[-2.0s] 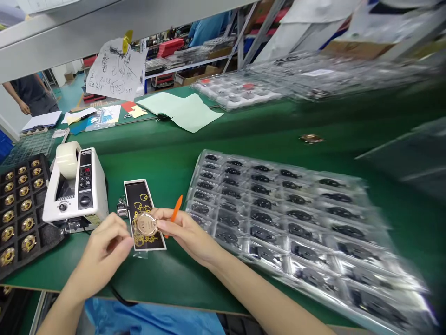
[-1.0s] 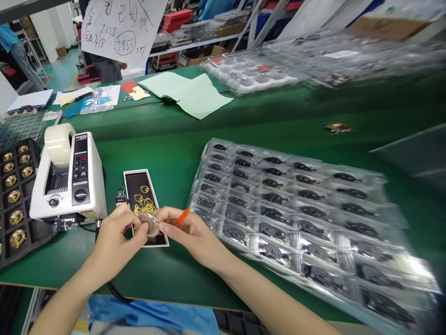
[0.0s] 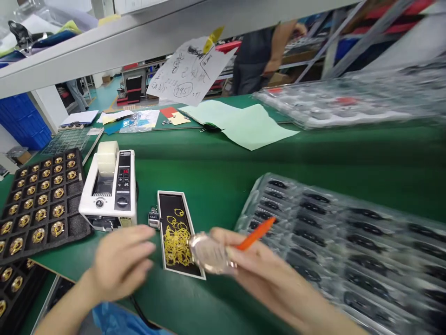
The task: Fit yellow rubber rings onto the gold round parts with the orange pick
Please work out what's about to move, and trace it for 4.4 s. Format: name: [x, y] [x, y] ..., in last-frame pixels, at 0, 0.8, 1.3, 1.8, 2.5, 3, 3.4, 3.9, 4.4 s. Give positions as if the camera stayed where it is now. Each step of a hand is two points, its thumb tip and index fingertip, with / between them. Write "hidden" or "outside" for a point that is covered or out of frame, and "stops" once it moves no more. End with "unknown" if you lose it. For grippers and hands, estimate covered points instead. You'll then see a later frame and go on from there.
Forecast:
orange pick: [255, 234] [253, 186] [263, 236] [223, 252] [231, 268] [224, 269] [219, 286] [263, 283] [192, 263]
gold round watch case: [210, 254] [226, 170] stops
gold round watch case: hidden [60, 161] [170, 233] [166, 227] [173, 233] [175, 236] [171, 238] [170, 250] [173, 244]
left hand: [144, 260]/[160, 247] [65, 163]/[64, 164] [179, 231]/[179, 224] [167, 231]/[170, 216] [174, 237]/[177, 220] [177, 240]/[179, 222] [177, 240]/[178, 225] [185, 254]/[182, 249] [177, 254]/[182, 231]
right hand: [224, 247]/[224, 265] [239, 187]/[242, 199] [253, 222]/[215, 229] [199, 243]/[184, 244] [199, 250]/[189, 242] [197, 251]/[186, 243] [195, 259]/[179, 252] [232, 256]/[205, 248] [188, 244]/[181, 246]

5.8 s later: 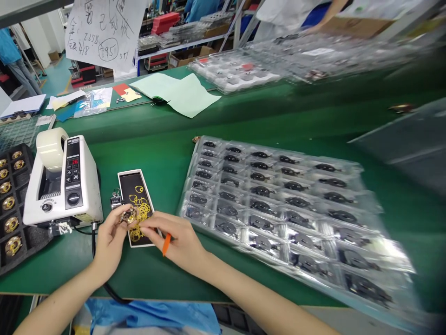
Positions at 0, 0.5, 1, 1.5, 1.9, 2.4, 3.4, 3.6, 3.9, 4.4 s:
orange pick: [167, 244] [149, 227] [232, 155] [214, 159] [155, 210] [153, 213] [141, 220] [143, 211] [143, 217] [149, 239]
gold round watch case: [130, 216] [122, 219] [121, 218] [124, 218] [128, 218] [132, 221] [129, 220] [131, 221] [131, 223] [130, 227]
left hand: [126, 220]/[131, 207] [130, 223]/[127, 210] [130, 223]/[124, 208] [134, 227]/[127, 210] [132, 222]/[131, 207] [137, 227]/[137, 208] [135, 217]/[131, 211] [133, 217]/[131, 212] [137, 223]/[138, 221] [137, 221]/[128, 224]
right hand: [142, 226]/[138, 232] [153, 227]/[144, 229] [235, 158]/[232, 159] [208, 162]/[196, 165] [135, 213]/[136, 221] [137, 216]/[139, 224] [136, 217]/[136, 222] [133, 216]/[136, 218] [137, 217]/[140, 224] [141, 224]/[133, 223]

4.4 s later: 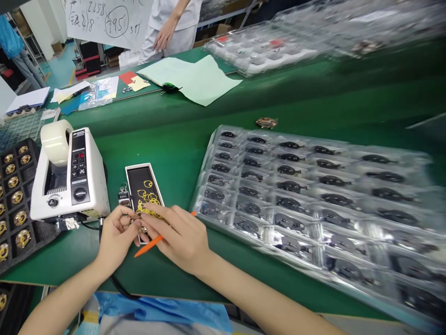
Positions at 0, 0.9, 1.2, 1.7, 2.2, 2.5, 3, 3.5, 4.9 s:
orange pick: [160, 237] [158, 238] [158, 237] [158, 234] [159, 233] [190, 224] [170, 260] [171, 257] [199, 224]
gold round watch case: [139, 224] [136, 225] [136, 225] [136, 223] [136, 223] [140, 230] [134, 231] [137, 228] [149, 215]
left hand: [147, 218]/[136, 221] [145, 226]/[143, 215] [142, 226]/[143, 215] [145, 224]/[144, 216] [147, 225]/[143, 216] [149, 225]/[137, 227] [149, 236]/[134, 237] [151, 229]/[139, 232] [57, 231]/[63, 236]
right hand: [150, 221]/[142, 220] [147, 223]/[141, 222] [147, 224]/[141, 221] [145, 224]/[140, 221] [145, 223]/[140, 222] [161, 207]/[158, 214] [145, 232]/[154, 247] [148, 229]/[158, 245] [157, 222]/[161, 235]

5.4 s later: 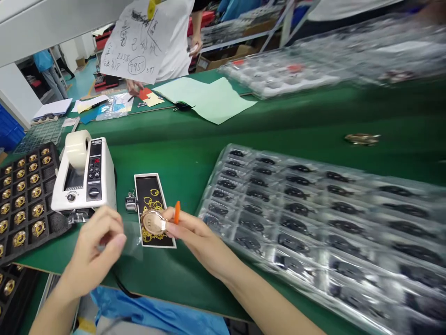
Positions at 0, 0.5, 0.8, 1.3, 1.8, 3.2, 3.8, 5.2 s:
orange pick: [177, 213] [170, 222] [169, 223] [171, 227] [170, 226] [170, 226] [170, 226] [173, 229]
gold round watch case: [153, 221] [158, 231] [156, 231] [159, 232] [158, 231] [154, 232] [154, 231] [152, 240]
piece of clear tape: [132, 237] [151, 237] [152, 241] [154, 241] [152, 239] [144, 249] [150, 239] [150, 241]
left hand: [120, 230]/[119, 247] [146, 225]/[145, 242] [146, 230]/[145, 248] [150, 232]/[148, 248] [146, 230]/[145, 246] [136, 226]/[137, 231] [140, 225]/[142, 230] [165, 245]/[166, 234]
right hand: [163, 221]/[165, 232] [162, 229]/[161, 239] [161, 228]/[157, 238] [163, 231]/[164, 244] [163, 230]/[164, 244] [164, 230]/[163, 242] [163, 230]/[165, 244] [165, 237]/[160, 246]

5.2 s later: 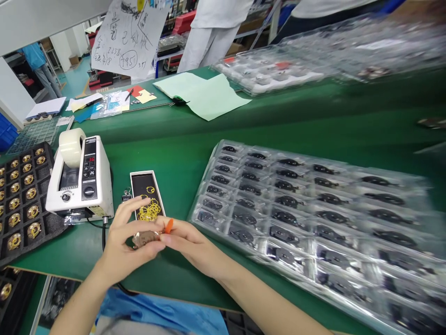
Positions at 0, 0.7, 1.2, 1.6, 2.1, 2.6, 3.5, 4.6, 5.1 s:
orange pick: [169, 226] [163, 180] [175, 138] [197, 181] [184, 217] [179, 228] [168, 244] [159, 237] [161, 221]
gold round watch case: [146, 239] [156, 192] [160, 147] stops
gold round watch case: hidden hidden [30, 230] [138, 221] [137, 203] [137, 204] [143, 210] [144, 218] [146, 224]
piece of clear tape: [146, 239] [160, 191] hidden hidden hidden hidden hidden hidden hidden
left hand: [161, 242]/[162, 231] [25, 218]/[27, 222] [30, 229]/[26, 231] [142, 218]/[145, 209] [132, 199]/[138, 191] [133, 200]/[141, 192] [144, 207]/[148, 198] [154, 224]/[153, 210] [151, 231]/[155, 215]
right hand: [160, 235]/[156, 244] [160, 185]/[170, 197] [174, 143]/[172, 149] [190, 168]/[175, 187] [166, 213]/[158, 214] [164, 224]/[149, 226] [158, 232]/[143, 229] [156, 222]/[148, 222] [157, 220]/[151, 220]

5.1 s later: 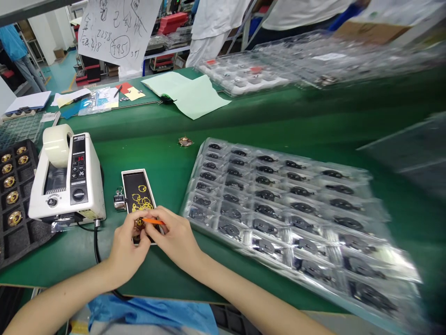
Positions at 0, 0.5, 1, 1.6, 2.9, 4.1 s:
orange pick: [154, 221] [156, 228] [160, 226] [168, 212] hidden [176, 221]
gold round watch case: [139, 225] [139, 223] [142, 227] [127, 210] [134, 216] [142, 215]
left hand: [144, 231]/[148, 215] [142, 230]/[146, 211] [146, 232]/[151, 215] [133, 210]/[129, 205] [145, 219]/[143, 209] [145, 223]/[152, 231]
right hand: [150, 220]/[144, 221] [150, 217]/[144, 219] [153, 221]/[147, 223] [154, 212]/[158, 221] unknown

